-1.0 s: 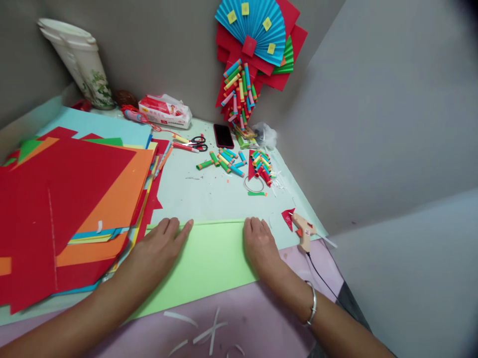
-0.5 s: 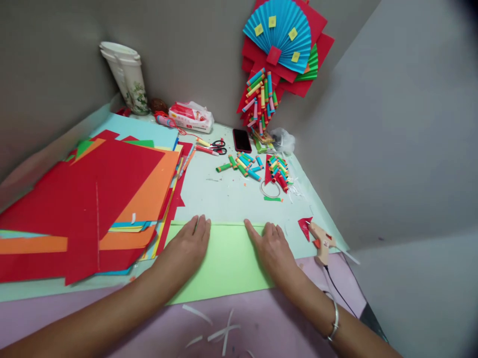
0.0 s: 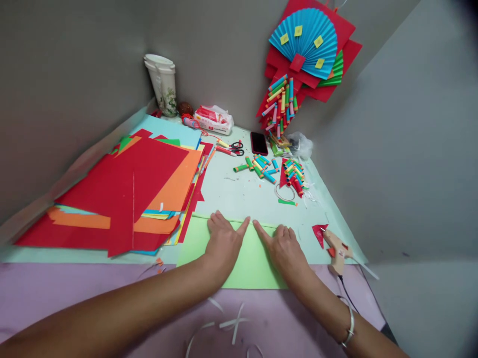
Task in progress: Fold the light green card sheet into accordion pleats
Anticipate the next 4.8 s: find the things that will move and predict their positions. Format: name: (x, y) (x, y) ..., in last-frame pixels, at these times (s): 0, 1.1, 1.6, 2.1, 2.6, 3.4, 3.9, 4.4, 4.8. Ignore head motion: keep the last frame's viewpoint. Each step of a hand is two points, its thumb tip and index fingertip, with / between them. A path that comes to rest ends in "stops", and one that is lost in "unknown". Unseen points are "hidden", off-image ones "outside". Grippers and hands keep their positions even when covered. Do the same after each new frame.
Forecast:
left hand: (227, 234)/(248, 218) (210, 236)/(222, 217) (202, 238)/(215, 219) (198, 236)/(209, 218) (200, 236)/(217, 217) (220, 234)/(230, 217) (251, 247)/(247, 220) (245, 245)/(246, 221) (244, 245)/(246, 220)
right hand: (281, 239)/(255, 221) (283, 242)/(268, 224) (283, 243)/(273, 227) (285, 245)/(275, 226) (285, 245)/(266, 220) (281, 244)/(261, 221) (279, 243)/(264, 222) (249, 239)/(256, 211) (245, 244)/(252, 221)

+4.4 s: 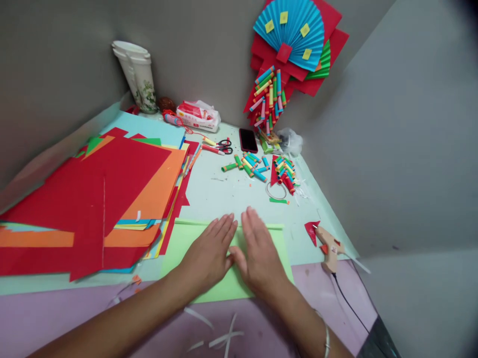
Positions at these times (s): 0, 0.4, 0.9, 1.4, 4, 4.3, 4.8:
left hand: (237, 251)/(237, 224) (236, 251)/(237, 224) (234, 252)/(237, 225) (207, 251)/(208, 225) (199, 250)/(202, 225) (194, 249)/(202, 225) (205, 253)/(204, 220)
right hand: (239, 246)/(246, 215) (236, 250)/(243, 224) (234, 253)/(240, 230) (240, 252)/(243, 229) (199, 255)/(197, 221) (195, 250)/(208, 220) (218, 246)/(232, 221)

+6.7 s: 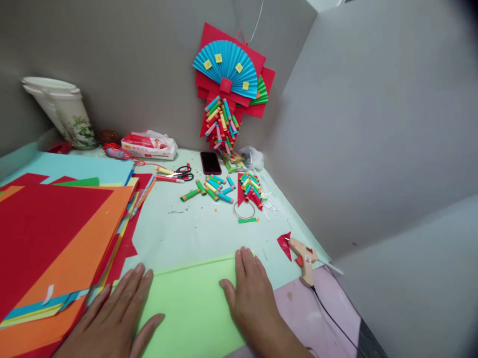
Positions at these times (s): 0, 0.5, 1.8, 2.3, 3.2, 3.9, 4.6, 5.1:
light green card sheet: (188, 306) (188, 308) (193, 316) (194, 322) (193, 329) (194, 336) outside (166, 286)
right hand: (226, 279)/(238, 254) (226, 280)/(237, 254) (214, 257)/(213, 259) (207, 268)/(208, 266) (209, 277)/(209, 275) (212, 278)/(211, 280) (216, 331)/(223, 354) (206, 310)/(195, 311)

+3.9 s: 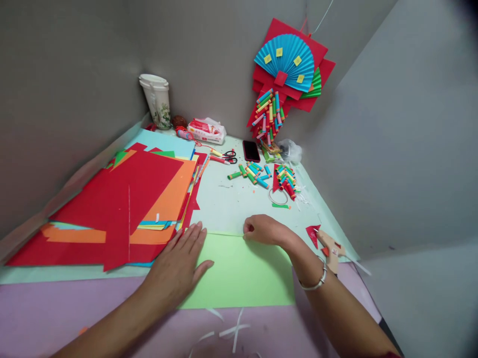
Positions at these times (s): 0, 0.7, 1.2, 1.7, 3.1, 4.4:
light green card sheet: (235, 267) (243, 266) (224, 227) (230, 229) (233, 232) (233, 232)
right hand: (249, 235)/(247, 237) (265, 253)/(270, 267) (249, 250)/(242, 248) (248, 254)/(242, 258) (266, 259)/(263, 262) (287, 257)/(286, 264)

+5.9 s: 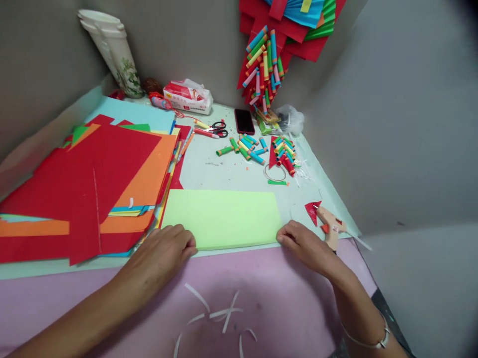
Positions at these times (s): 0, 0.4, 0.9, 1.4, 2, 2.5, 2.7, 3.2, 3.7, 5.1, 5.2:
left hand: (191, 246)/(187, 256) (183, 250)/(175, 263) (175, 255)/(171, 266) (173, 252)/(167, 267) (174, 251)/(168, 264) (174, 251)/(166, 264) (176, 252)/(167, 265) (173, 254)/(167, 263) (172, 256)/(174, 260) (180, 273)/(202, 255) (180, 274)/(202, 255)

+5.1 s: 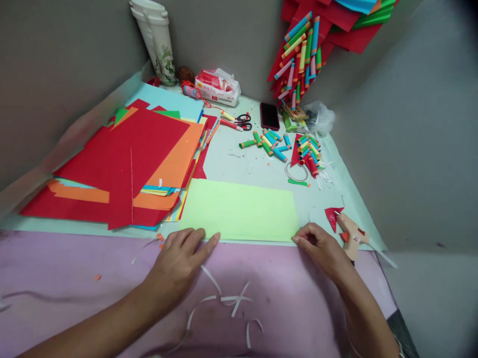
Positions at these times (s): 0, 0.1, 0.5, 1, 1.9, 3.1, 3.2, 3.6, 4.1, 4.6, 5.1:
left hand: (197, 251)/(218, 239) (197, 253)/(218, 239) (200, 256)/(221, 239) (205, 256)/(228, 237) (215, 258)/(244, 238) (215, 258)/(237, 237) (213, 258)/(235, 238) (207, 258)/(226, 237) (198, 266)/(215, 240) (200, 264)/(208, 239) (195, 262)/(201, 237)
right hand: (296, 237)/(302, 243) (296, 236)/(299, 241) (302, 245)/(285, 241) (297, 253)/(284, 239) (292, 262)/(259, 235) (294, 263)/(267, 236) (295, 263)/(271, 237) (298, 267)/(285, 239) (298, 266)/(288, 241) (298, 266)/(289, 241) (295, 261)/(287, 240)

